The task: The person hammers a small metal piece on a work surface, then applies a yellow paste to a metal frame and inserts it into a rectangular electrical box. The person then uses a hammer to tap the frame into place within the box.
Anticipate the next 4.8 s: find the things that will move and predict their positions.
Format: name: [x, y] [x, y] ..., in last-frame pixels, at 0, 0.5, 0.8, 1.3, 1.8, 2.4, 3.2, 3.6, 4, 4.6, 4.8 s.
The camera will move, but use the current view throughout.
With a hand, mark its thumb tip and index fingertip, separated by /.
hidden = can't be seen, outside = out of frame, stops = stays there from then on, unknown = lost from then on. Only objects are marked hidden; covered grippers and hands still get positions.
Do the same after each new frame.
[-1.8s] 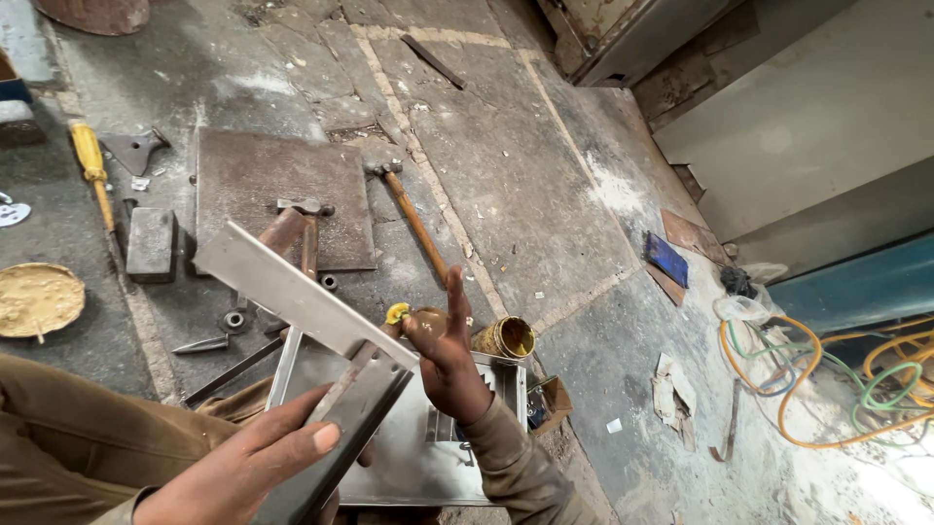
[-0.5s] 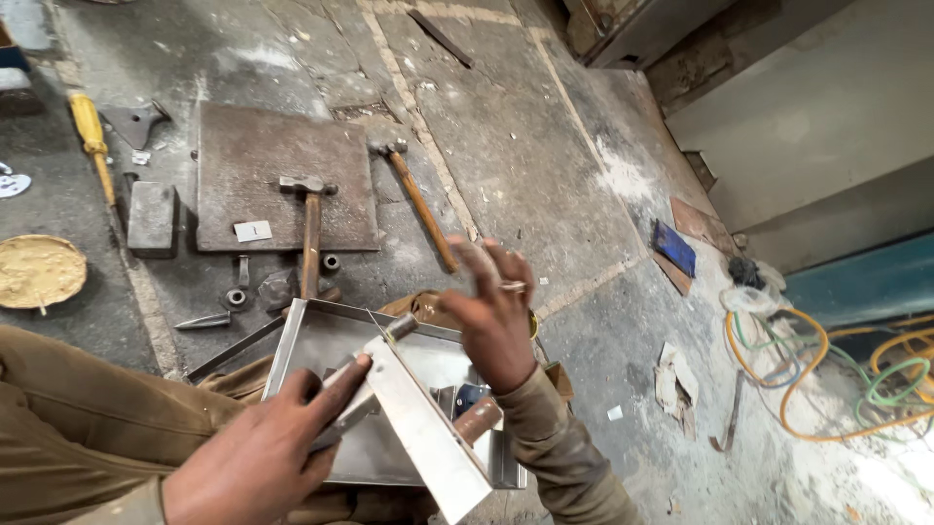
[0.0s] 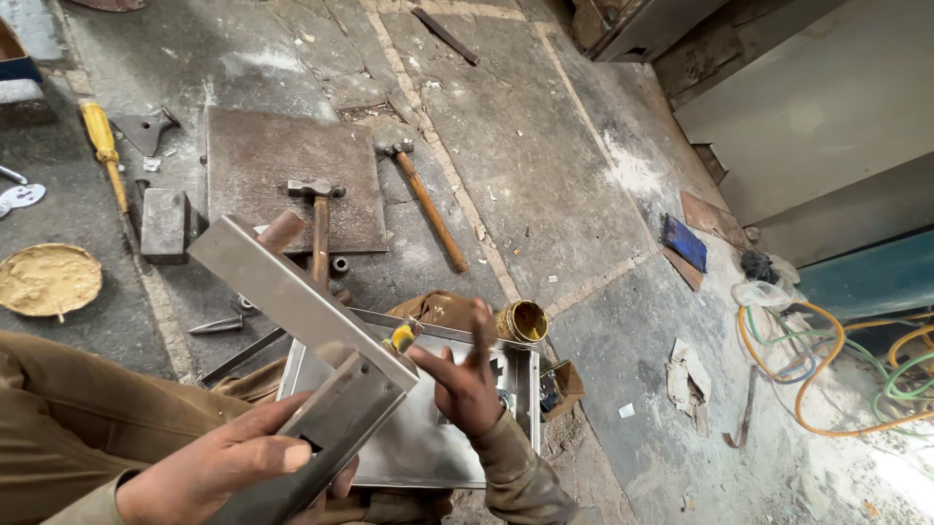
L-shaped steel frame with pins: [347, 391] [358, 403] [345, 394] [349, 402] [320, 418] [334, 430] [359, 434] [394, 454] [396, 461] [363, 449] [365, 450]
left hand: [300, 450]/[354, 409] [294, 454]/[354, 378] [270, 434]/[339, 360] [281, 451]/[345, 368] [273, 485]/[349, 437] [283, 497]/[354, 458] [323, 501]/[374, 438] outside/[389, 469] outside/[396, 492] [309, 512]/[366, 473] [306, 511]/[366, 466]
right hand: [444, 347]/[409, 347] [418, 348]/[404, 359] [449, 352]/[422, 330] [413, 354]/[378, 348] [431, 344]/[442, 331] [417, 342]/[386, 366] [414, 347]/[402, 357] [385, 308]/[373, 311] [398, 301]/[363, 320] [419, 314]/[343, 324] [415, 311]/[347, 323]

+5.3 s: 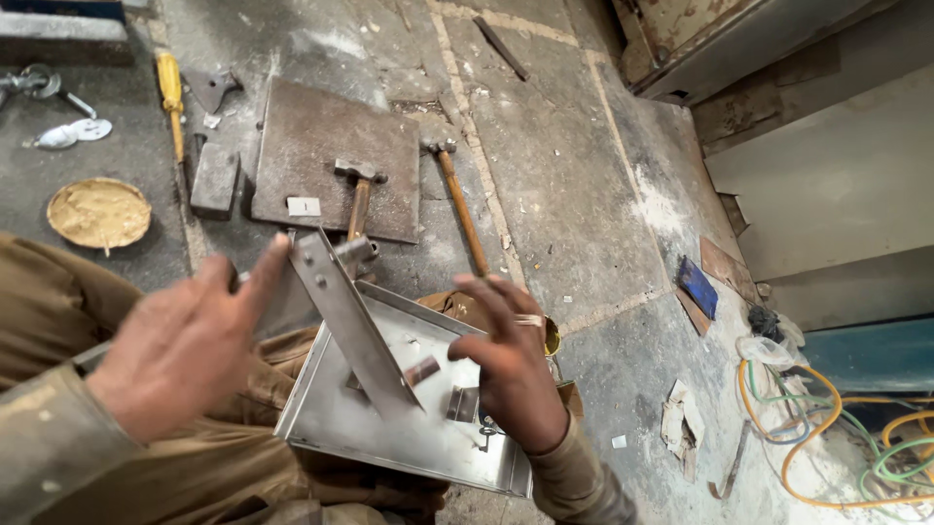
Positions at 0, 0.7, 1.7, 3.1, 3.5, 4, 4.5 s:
L-shaped steel frame with pins: [318, 277] [313, 269] [409, 454] [309, 353] [258, 135] [227, 168] [207, 167]
left hand: [255, 352]/[271, 249] [224, 312]/[267, 222] outside/[341, 503] [289, 393]/[308, 373] [252, 87]/[289, 64] [192, 126]/[248, 115] [169, 115]/[224, 109]
right hand: [475, 353]/[456, 353] [453, 366]/[408, 364] [391, 318]/[382, 307] [455, 335]/[460, 300] [310, 427]/[398, 304] [347, 353]/[296, 320] [293, 348]/[286, 303]

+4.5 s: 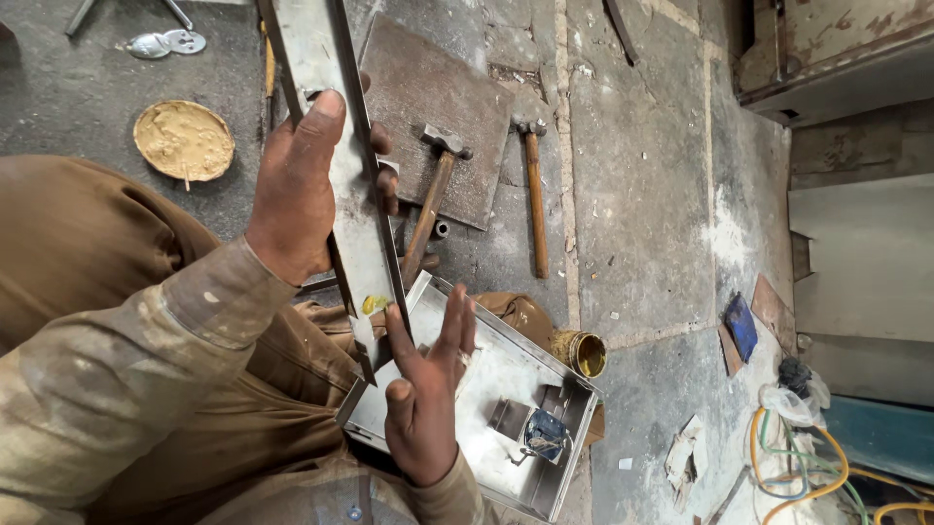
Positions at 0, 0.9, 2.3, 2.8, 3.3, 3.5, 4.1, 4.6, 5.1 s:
L-shaped steel frame with pins: [344, 153] [326, 151] [322, 159] [329, 156] [325, 165] [325, 162] [338, 178] [272, 324] [303, 322]
left hand: [327, 96]/[369, 84] [291, 72]/[339, 61] [282, 74]/[329, 61] [299, 82]/[340, 81] [286, 72]/[331, 59] [288, 77]/[330, 59] [311, 101]/[350, 91] [380, 153]/[417, 158] [348, 210]/[391, 219]
right hand: [403, 373]/[386, 304] [379, 405]/[375, 325] [411, 385]/[389, 316] [384, 377]/[358, 303] [411, 391]/[385, 319] [403, 398]/[370, 329] [389, 394]/[372, 318] [560, 358]/[563, 322] [566, 382]/[565, 357]

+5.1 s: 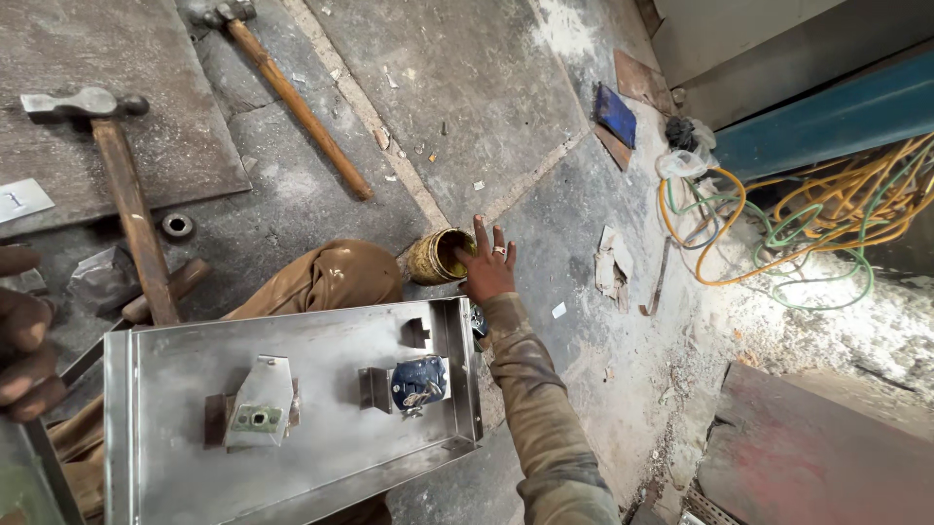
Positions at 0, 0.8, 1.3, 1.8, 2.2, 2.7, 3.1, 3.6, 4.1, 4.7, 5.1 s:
L-shaped steel frame with pins: [26, 474] [87, 292] [86, 280] [90, 260] [74, 251] [42, 314] [107, 247] [43, 261] [32, 283] [104, 342] [94, 346]
left hand: outside/[65, 267] [128, 406]/[178, 322] [137, 387]/[178, 320] [142, 377]/[177, 298] [142, 376]/[179, 296] [89, 407]/[171, 314] [135, 331]/[166, 314] [79, 311]/[86, 282] [103, 330]/[86, 302] [131, 390]/[128, 304] [121, 390]/[125, 306]
right hand: [468, 279]/[455, 256] [194, 389]/[74, 304] [104, 426]/[23, 304] [28, 492]/outside [3, 475]/outside [308, 291]/[225, 206] [348, 307]/[303, 213] [491, 263]/[468, 241] [480, 256]/[473, 246] [198, 347]/[129, 247] [249, 293]/[146, 254]

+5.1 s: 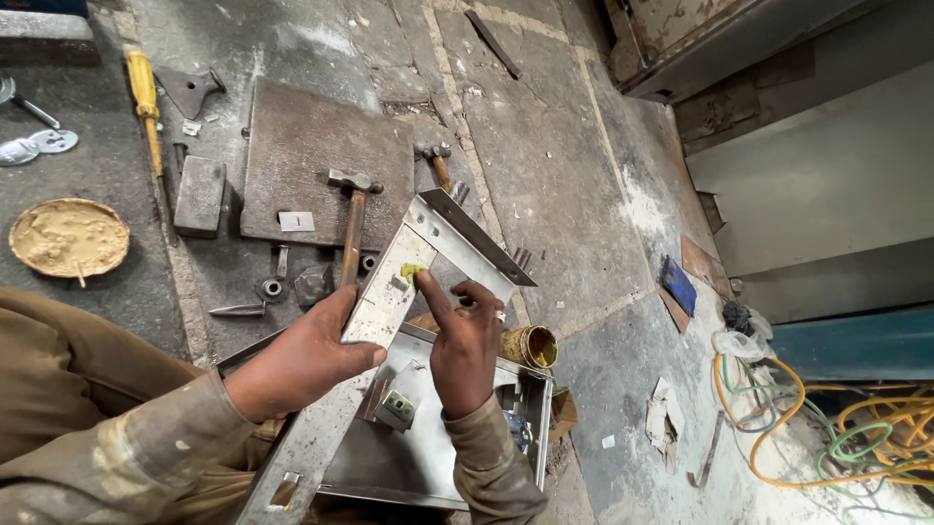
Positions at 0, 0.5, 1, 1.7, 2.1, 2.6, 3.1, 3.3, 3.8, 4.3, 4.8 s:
L-shaped steel frame with pins: [374, 321] [373, 317] [370, 320] [343, 333] [338, 335] [339, 334] [337, 326] [337, 331] [327, 322] [317, 321] [320, 317]
left hand: [384, 351]/[390, 304] [382, 351]/[390, 306] [382, 345]/[387, 294] [359, 283]/[366, 268] [353, 282]/[363, 267] [350, 279]/[353, 268] [347, 277]/[354, 264] [348, 279]/[354, 262] [324, 264]/[329, 248] [311, 261]/[320, 248] [313, 259]/[325, 245]
right hand: [450, 320]/[426, 276] [421, 330]/[392, 269] [421, 330]/[415, 289] [396, 418]/[331, 419] [358, 449]/[289, 447] [382, 423]/[315, 425] [383, 421]/[314, 428] [371, 433]/[307, 443] [441, 418]/[388, 358] [404, 456]/[351, 373] [417, 487]/[335, 446]

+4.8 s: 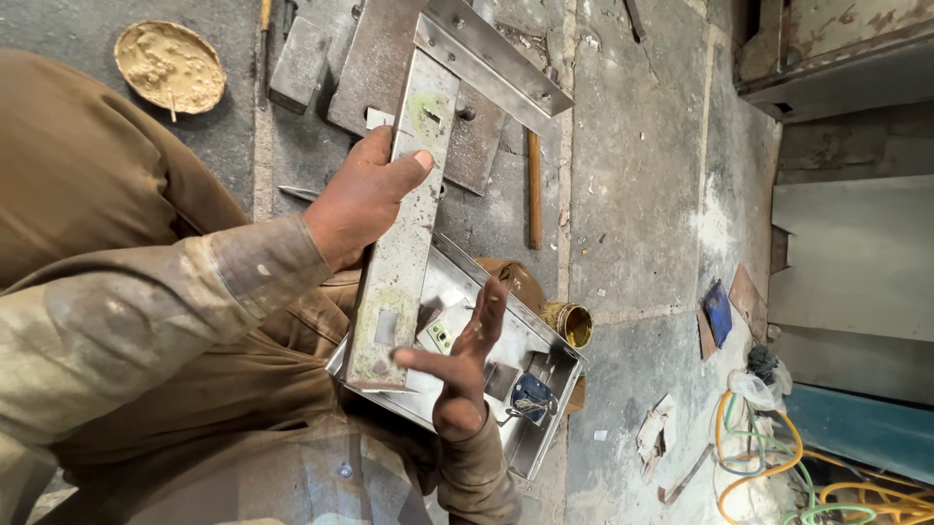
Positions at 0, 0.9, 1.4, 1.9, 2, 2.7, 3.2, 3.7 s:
L-shaped steel frame with pins: [409, 219] [486, 212] [563, 302] [489, 311] [485, 310] [481, 317] [480, 313] [472, 308]
left hand: [425, 156]/[434, 147] [521, 263]/[518, 238] [401, 204]/[399, 192] [376, 266]/[370, 255] [376, 268]/[369, 255] [378, 275]/[368, 261] [439, 365]/[401, 342] [455, 354]/[407, 352]
right hand: [473, 413]/[396, 347] [546, 371]/[596, 288] [606, 401]/[688, 356] [545, 376]/[587, 311] [542, 372]/[583, 306] [530, 377]/[571, 316] [520, 363]/[566, 310] [520, 360]/[540, 302]

